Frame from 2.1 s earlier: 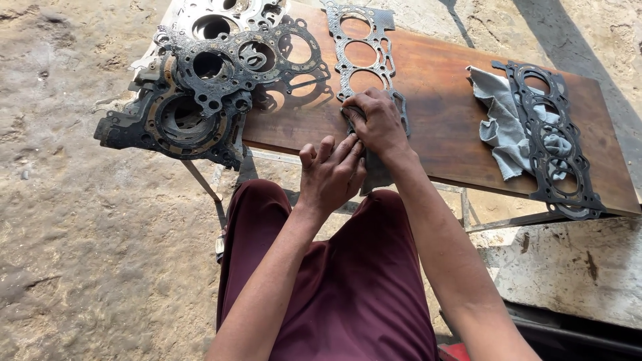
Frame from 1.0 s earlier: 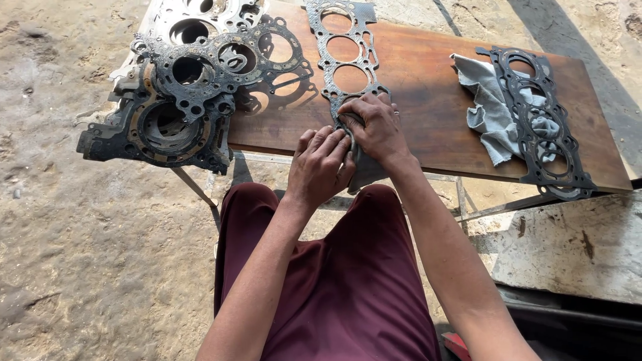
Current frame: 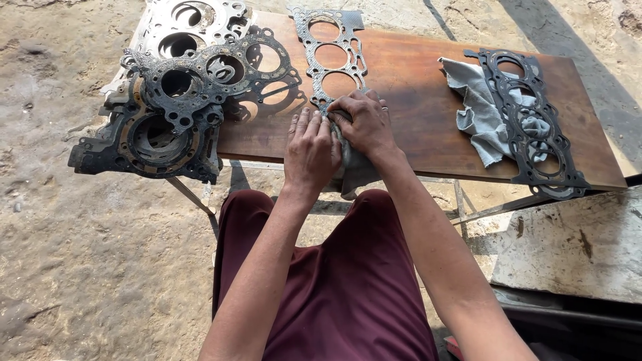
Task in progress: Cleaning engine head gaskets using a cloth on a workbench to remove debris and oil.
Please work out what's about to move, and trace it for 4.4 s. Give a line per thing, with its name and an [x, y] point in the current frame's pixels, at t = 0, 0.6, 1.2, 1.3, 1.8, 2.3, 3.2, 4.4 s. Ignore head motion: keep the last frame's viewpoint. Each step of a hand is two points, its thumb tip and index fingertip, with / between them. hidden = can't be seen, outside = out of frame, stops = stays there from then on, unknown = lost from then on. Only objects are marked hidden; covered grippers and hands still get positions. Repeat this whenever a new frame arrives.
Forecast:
dirty grey-green cloth: [353, 160] [347, 162] [347, 161] [347, 162] [349, 159] [351, 164] [351, 159] [357, 144]
right hand: [330, 115]/[329, 109] [327, 113]/[326, 106] [321, 93]/[324, 89] [322, 97]/[326, 93] [315, 88]/[319, 85] [313, 96]/[317, 92] [313, 95]/[316, 91] [343, 71]/[345, 71]

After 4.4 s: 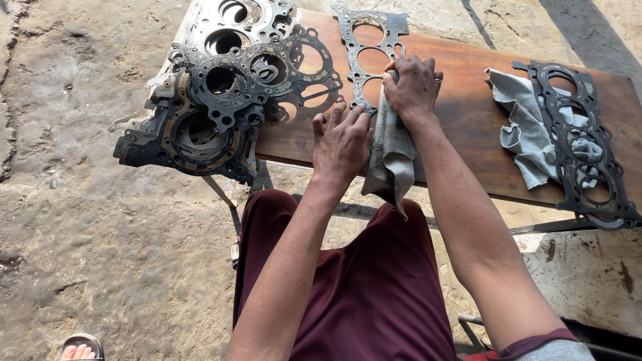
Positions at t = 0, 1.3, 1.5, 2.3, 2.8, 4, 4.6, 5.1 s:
textured grey four-bore head gasket: [374, 76] [375, 76] [380, 76] [380, 77] [380, 77] [382, 78] [388, 79] [379, 78]
dirty grey-green cloth: [391, 150] [390, 150] [396, 148] [389, 159] [385, 166] [392, 166] [402, 181] [399, 185]
left hand: [367, 130]/[366, 121] [367, 133]/[362, 124] [368, 129]/[362, 130] [367, 128]/[360, 128] [368, 130]/[362, 130] [366, 129]/[362, 130] [374, 149]/[366, 133] [379, 155]/[370, 131]
right hand: [385, 75]/[386, 75] [385, 80]/[387, 79] [402, 91]/[403, 85] [389, 112]/[388, 107] [371, 113]/[370, 107] [407, 122]/[401, 116] [418, 146]/[408, 137] [412, 154]/[402, 141]

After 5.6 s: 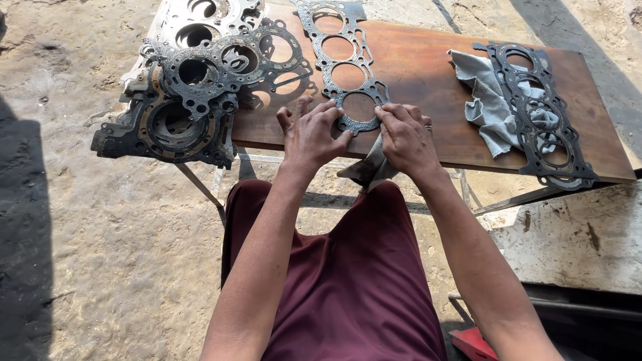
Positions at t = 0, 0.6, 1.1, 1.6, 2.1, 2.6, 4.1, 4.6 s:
textured grey four-bore head gasket: [343, 62] [343, 64] [344, 63] [344, 62] [343, 61] [343, 59] [362, 97] [348, 101]
dirty grey-green cloth: [373, 164] [361, 173] [374, 167] [362, 169] [384, 152] [387, 131] [357, 162] [359, 144]
left hand: [351, 134]/[342, 115] [348, 135]/[343, 114] [343, 132]/[343, 115] [348, 131]/[343, 114] [354, 133]/[341, 118] [367, 126]/[339, 99] [356, 125]/[330, 104] [347, 112]/[311, 98]
right hand: [383, 125]/[375, 111] [354, 135]/[345, 122] [388, 134]/[380, 120] [366, 136]/[357, 121] [386, 94]/[378, 86] [370, 50]/[373, 44] [365, 119]/[367, 115] [373, 107]/[372, 106]

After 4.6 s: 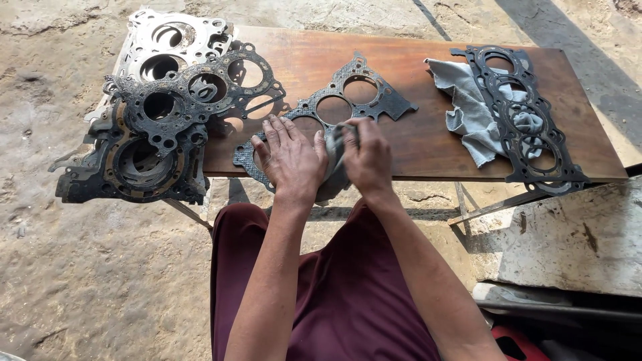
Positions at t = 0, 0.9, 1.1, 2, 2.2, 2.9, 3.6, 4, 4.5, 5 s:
dirty grey-green cloth: [335, 165] [397, 172] [397, 171] [395, 172] [397, 171] [401, 177] [400, 172] [394, 173] [387, 161] [396, 161]
left hand: [321, 132]/[284, 120] [360, 137]/[330, 107] [359, 138]/[332, 109] [357, 137]/[333, 108] [357, 137]/[333, 109] [357, 136]/[332, 108] [355, 136]/[331, 107] [351, 136]/[331, 109] stops
right hand: [346, 127]/[345, 125] [402, 125]/[395, 108] [397, 120]/[392, 104] [398, 127]/[388, 111] [396, 116]/[390, 99] [398, 120]/[394, 103] [384, 109]/[382, 96] [380, 114]/[379, 100] [368, 93]/[368, 82] [379, 93]/[383, 81]

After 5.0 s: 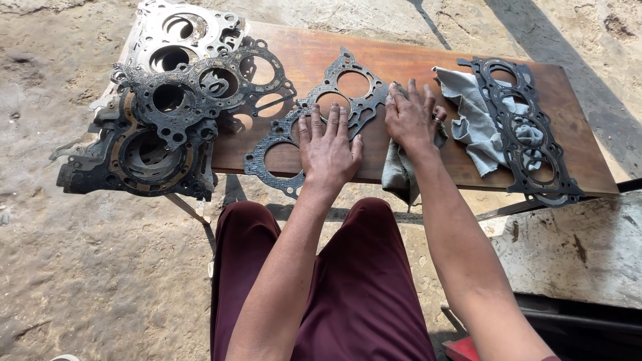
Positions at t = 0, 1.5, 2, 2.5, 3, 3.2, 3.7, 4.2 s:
dirty grey-green cloth: [400, 165] [402, 178] [404, 171] [405, 174] [405, 177] [406, 178] [406, 174] [411, 171]
right hand: [388, 98]/[391, 86] [389, 117]/[388, 101] [391, 106]/[390, 94] [392, 108]/[391, 95] [390, 117]/[388, 102] [393, 114]/[390, 98] [391, 111]/[388, 96] [395, 107]/[393, 93]

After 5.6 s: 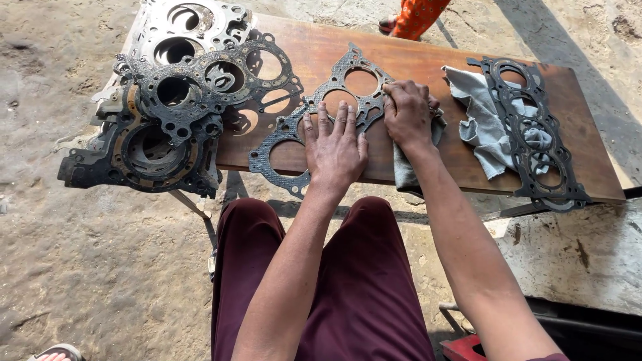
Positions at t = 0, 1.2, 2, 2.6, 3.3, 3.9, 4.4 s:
dirty grey-green cloth: [408, 160] [416, 123] stops
right hand: [385, 97]/[384, 89] [346, 74]/[347, 70] [343, 68]/[343, 66] [343, 68]/[338, 68] [341, 73]/[337, 72] [340, 83]/[335, 82] [336, 82]/[334, 81]

